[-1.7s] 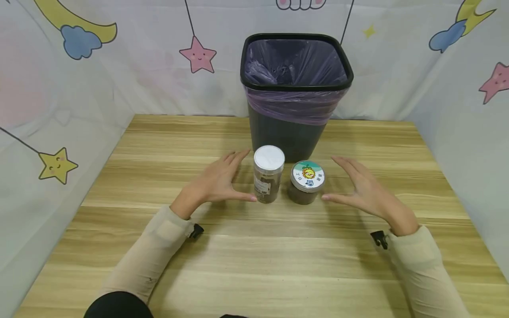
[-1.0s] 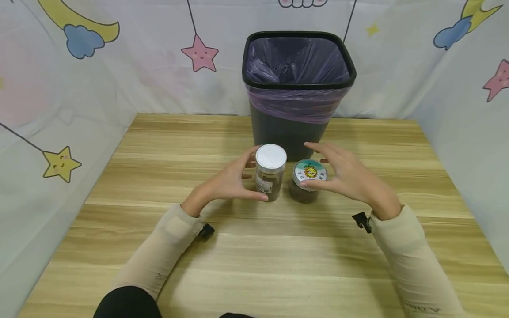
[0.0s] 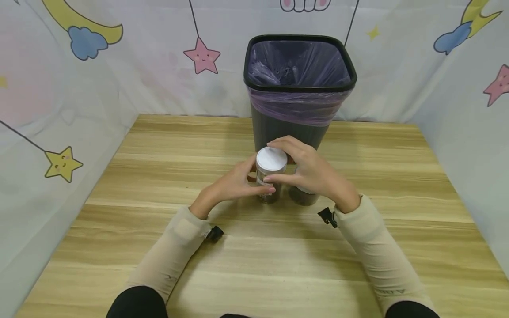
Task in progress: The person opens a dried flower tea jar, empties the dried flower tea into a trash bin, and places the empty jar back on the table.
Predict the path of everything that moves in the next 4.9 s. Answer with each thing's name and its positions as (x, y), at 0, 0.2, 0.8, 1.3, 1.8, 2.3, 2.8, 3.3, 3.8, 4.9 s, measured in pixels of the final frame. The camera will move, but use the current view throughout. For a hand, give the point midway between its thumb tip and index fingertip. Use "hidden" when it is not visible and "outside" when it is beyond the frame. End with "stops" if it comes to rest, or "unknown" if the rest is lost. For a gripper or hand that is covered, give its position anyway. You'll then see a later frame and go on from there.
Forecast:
right hand: (264, 164) (264, 164) (264, 167) (259, 163) (257, 162) (251, 163) (258, 165) (262, 169) (255, 164) (262, 170)

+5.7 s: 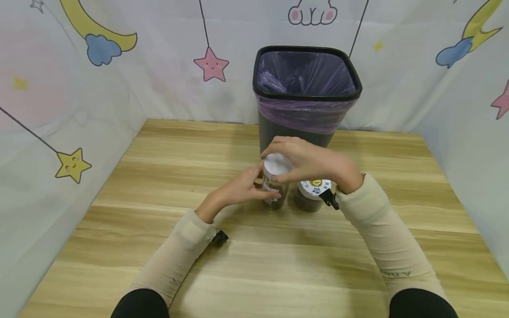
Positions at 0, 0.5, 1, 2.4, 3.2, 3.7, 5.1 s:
tall clear plastic tea jar: (275, 185) (275, 185) (276, 182) (276, 183) (276, 183) (276, 182) (264, 164)
white round jar lid: (278, 163) (281, 161) (298, 158) (348, 177) (348, 190) stops
left hand: (274, 180) (274, 180) (275, 180) (275, 180) (275, 181) (276, 180) (263, 159)
right hand: (263, 170) (267, 168) (283, 162) (333, 180) (333, 193) (332, 192) (354, 97)

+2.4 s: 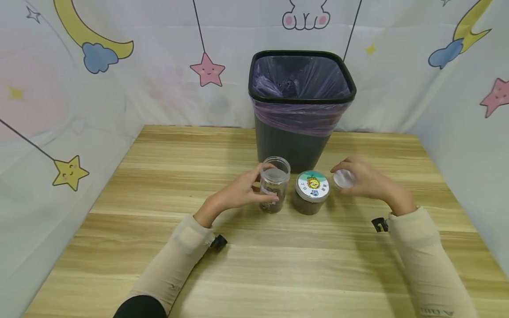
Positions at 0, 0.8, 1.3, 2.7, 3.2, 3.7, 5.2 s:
tall clear plastic tea jar: (274, 185) (274, 185) (274, 185) (261, 167) (249, 153) (239, 137) (252, 76)
white round jar lid: (344, 178) (345, 191) stops
left hand: (272, 183) (272, 183) (273, 183) (260, 162) (247, 147) (239, 130) (252, 82)
right hand: (330, 182) (331, 194) (330, 194) (348, 99) (341, 85) stops

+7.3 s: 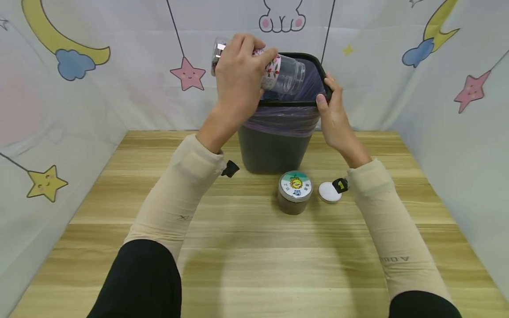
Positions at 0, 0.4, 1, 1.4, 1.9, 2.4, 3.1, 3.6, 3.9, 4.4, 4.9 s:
tall clear plastic tea jar: (258, 67) (260, 67) (260, 63) (261, 62) (261, 59) (260, 57) (259, 55) (262, 56) (261, 52) (266, 56) (264, 58)
left hand: (265, 69) (263, 66) (270, 56) (271, 56) (270, 53) (270, 51) (274, 49) (280, 57) (277, 52) (279, 53) (281, 58)

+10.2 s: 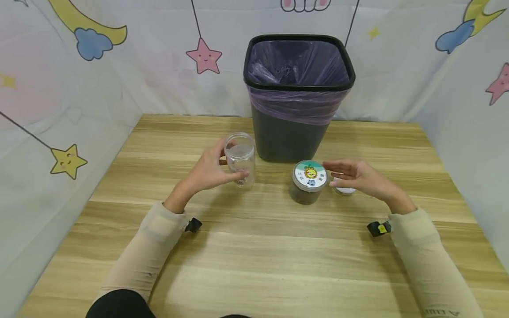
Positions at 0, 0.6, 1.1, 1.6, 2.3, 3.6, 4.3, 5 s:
left hand: (241, 157) (239, 165) (239, 166) (224, 175) (237, 207) (303, 173) (309, 171) (311, 174)
right hand: (322, 174) (321, 178) (323, 179) (332, 183) (323, 184) (305, 182) stops

